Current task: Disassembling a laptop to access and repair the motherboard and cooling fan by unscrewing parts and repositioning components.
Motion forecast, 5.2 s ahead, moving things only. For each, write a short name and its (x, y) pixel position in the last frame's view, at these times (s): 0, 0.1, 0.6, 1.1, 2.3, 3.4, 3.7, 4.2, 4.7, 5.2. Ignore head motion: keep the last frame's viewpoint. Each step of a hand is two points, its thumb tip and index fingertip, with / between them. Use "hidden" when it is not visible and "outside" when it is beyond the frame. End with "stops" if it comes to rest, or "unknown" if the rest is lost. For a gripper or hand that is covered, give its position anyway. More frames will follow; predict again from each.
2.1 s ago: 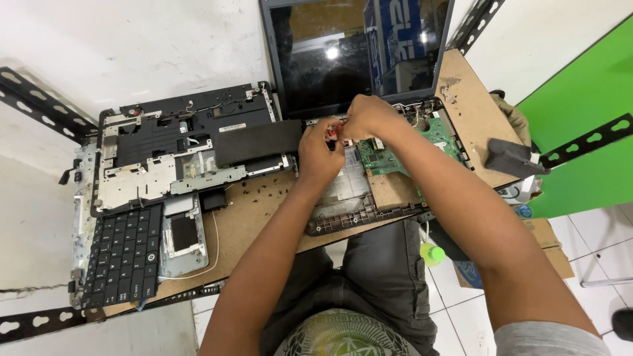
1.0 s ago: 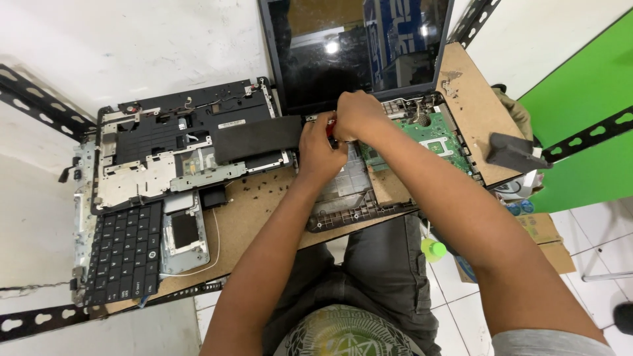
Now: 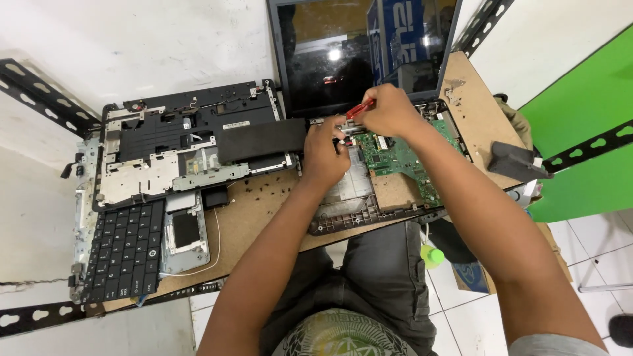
red-handled screwdriver: (360, 108) (365, 106) (353, 124) (346, 127) (345, 129) (352, 129) (356, 124) (354, 125) (364, 117) (382, 108)
left hand: (339, 147)/(345, 124) (338, 142)/(346, 120) (312, 131)/(323, 125) (301, 134)/(310, 133) (309, 136)/(312, 129) (326, 135)/(331, 122) (323, 133)/(330, 125) (324, 139)/(331, 119) (325, 142)/(333, 122) (323, 144)/(326, 124)
right hand: (358, 121)/(361, 118) (360, 120)/(365, 117) (349, 137)/(352, 131) (344, 141)/(350, 133) (332, 132)/(340, 132) (332, 134)/(347, 131) (337, 122)/(352, 124) (335, 123)/(350, 126) (343, 119)/(358, 121) (363, 104)/(374, 110)

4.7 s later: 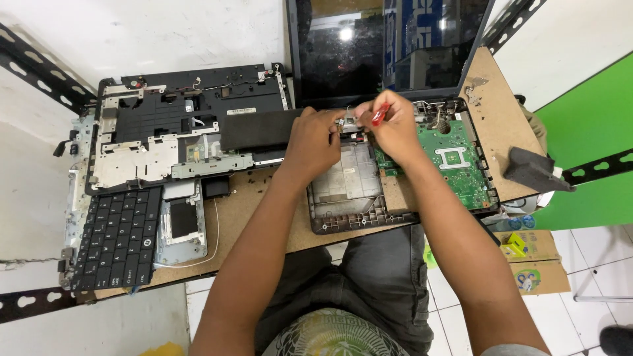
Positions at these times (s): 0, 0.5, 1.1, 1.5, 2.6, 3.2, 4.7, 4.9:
red-handled screwdriver: (381, 114) (400, 105) (409, 100) (406, 102) (388, 113) (372, 122) (355, 135) (350, 140)
left hand: (336, 137)/(346, 116) (334, 139)/(339, 117) (336, 140)/(339, 118) (332, 139)/(336, 120) (329, 137)/(334, 114) (339, 123)/(347, 115) (282, 203)/(278, 192) (282, 204)/(279, 193)
right hand: (358, 113)/(374, 117) (380, 99)/(393, 107) (389, 95)/(401, 102) (384, 95)/(398, 103) (375, 106)/(386, 113) (364, 113)/(377, 121) (340, 127)/(360, 137) (336, 130)/(356, 141)

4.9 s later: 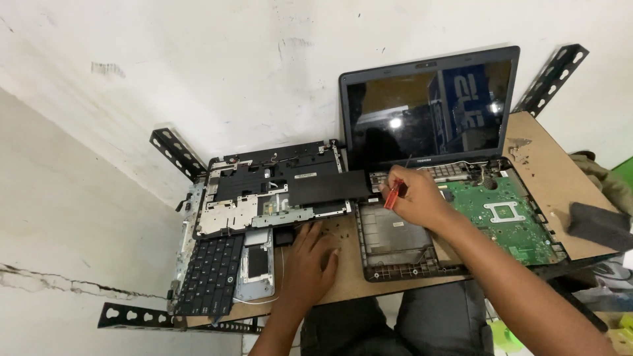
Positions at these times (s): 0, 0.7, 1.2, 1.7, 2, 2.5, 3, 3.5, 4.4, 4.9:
red-handled screwdriver: (393, 196) (351, 233) (347, 219) (341, 195) (342, 194) (344, 202) (346, 196) (347, 211) (398, 246) (450, 258)
black laptop top cover with metal plates: (271, 190) (266, 193) (264, 191) (259, 181) (259, 183) (266, 185) (270, 184) (269, 189) stops
black laptop battery: (327, 189) (322, 192) (319, 186) (313, 167) (313, 168) (319, 172) (321, 172) (320, 179) (328, 192) (328, 192)
silver cooling fan: hidden hidden hidden hidden hidden hidden hidden (322, 245) (357, 251) (403, 254)
left hand: (336, 252)/(334, 243) (334, 255)/(335, 242) (330, 252)/(330, 237) (326, 248)/(328, 236) (328, 247)/(329, 240) (339, 198)/(327, 204) (329, 196)/(326, 201) (331, 265)/(316, 239) (369, 269)/(348, 244) (407, 253)/(400, 227)
right hand: (381, 188)/(398, 196) (341, 235)/(347, 224) (337, 215)/(337, 207) (341, 197)/(345, 193) (327, 191)/(348, 188) (328, 198)/(349, 193) (329, 193)/(347, 187) (331, 206)/(350, 202) (370, 244)/(393, 246) (418, 251)/(441, 255)

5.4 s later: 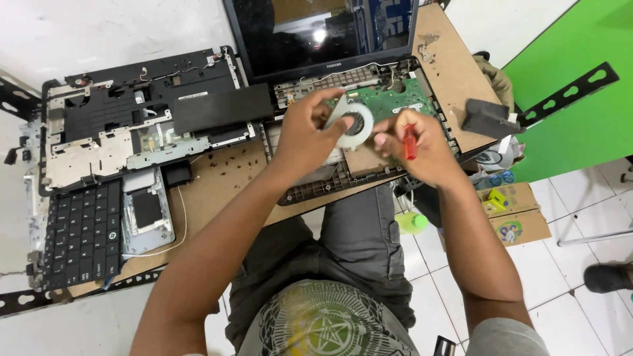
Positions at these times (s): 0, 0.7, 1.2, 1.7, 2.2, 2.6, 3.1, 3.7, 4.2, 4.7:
red-handled screwdriver: (409, 143) (427, 121) (404, 130) (402, 133) hidden hidden hidden hidden (403, 130) (393, 142)
silver cooling fan: (352, 123) (393, 51) (393, 48) (390, 51) (394, 61) (397, 67) (401, 66) (378, 43) (322, 29) (349, 105)
left hand: (350, 117)/(344, 90) (384, 47)/(391, 24) (384, 43)/(395, 20) (383, 50)/(391, 28) (387, 54)/(398, 39) (392, 59)/(400, 43) (400, 56)/(401, 43) (373, 32)/(376, 21) (314, 15)/(318, 6) (356, 86)/(365, 97)
right hand: (377, 139)/(401, 144) (404, 118)/(437, 116) (378, 145)/(413, 124) (379, 143)/(405, 132) (389, 144)/(393, 137) (384, 138)/(385, 126) (385, 136)/(388, 127) (397, 138)/(391, 135) (390, 138)/(405, 129) (387, 146)/(394, 138)

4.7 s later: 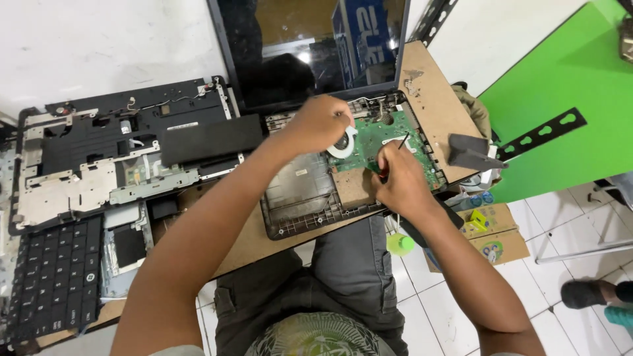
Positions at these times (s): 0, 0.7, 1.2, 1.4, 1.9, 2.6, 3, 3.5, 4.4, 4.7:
red-handled screwdriver: (384, 174) (441, 176) (454, 169) (460, 166) (459, 167) (457, 167) (458, 167) (456, 167) (464, 170) (465, 171)
silver cooling fan: (341, 140) (428, 151) (445, 145) (450, 142) (451, 143) (451, 145) (452, 144) (451, 143) (456, 146) (457, 147)
green motherboard: (376, 141) (376, 141) (376, 141) (376, 141) (376, 141) (376, 141) (397, 160) (399, 160) (404, 154) (410, 149)
left hand: (349, 124)/(356, 133) (400, 131)/(413, 117) (369, 176)/(395, 125) (368, 175)/(393, 125) (375, 181)/(387, 133) (402, 119)/(385, 116) (398, 118)/(386, 113) (406, 122)/(389, 110) (415, 95)/(385, 121) (418, 85)/(385, 113)
right hand: (377, 178)/(385, 171) (440, 148)/(451, 161) (456, 141)/(465, 154) (461, 139)/(470, 152) (461, 141)/(468, 153) (463, 144)/(468, 155) (464, 143)/(468, 153) (463, 144)/(467, 153) (463, 148)/(462, 136) (464, 148)/(464, 136)

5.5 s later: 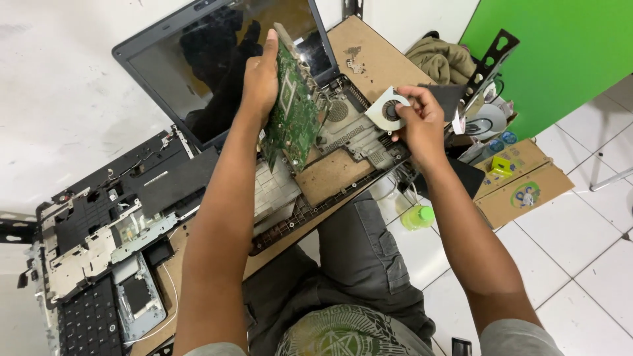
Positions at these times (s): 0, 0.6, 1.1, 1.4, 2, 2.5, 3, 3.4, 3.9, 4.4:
red-handled screwdriver: (396, 101) (377, 79) (361, 86) (362, 86) (365, 87) (369, 87) (369, 87) hidden hidden hidden
silver cooling fan: (390, 110) (353, 97) hidden hidden hidden hidden hidden hidden hidden hidden
green motherboard: (292, 107) (297, 114) (296, 114) (299, 114) (308, 118) (337, 144) (332, 142) stops
left hand: (273, 34)/(261, 76) (282, 38)/(270, 81) (283, 38)/(269, 80) (284, 38)/(269, 81) (295, 43)/(280, 84) (339, 84)/(327, 111) (337, 83)/(321, 98) (327, 74)/(322, 95) (323, 73)/(323, 97) (321, 72)/(323, 96)
right hand: (400, 105)/(398, 91) (354, 100)/(350, 92) (349, 129)/(349, 97) (354, 129)/(345, 91) (334, 95)/(328, 86) (351, 70)/(342, 57) (378, 83)/(363, 81) (369, 110)/(360, 101) (346, 120)/(347, 97) (345, 121)/(345, 100)

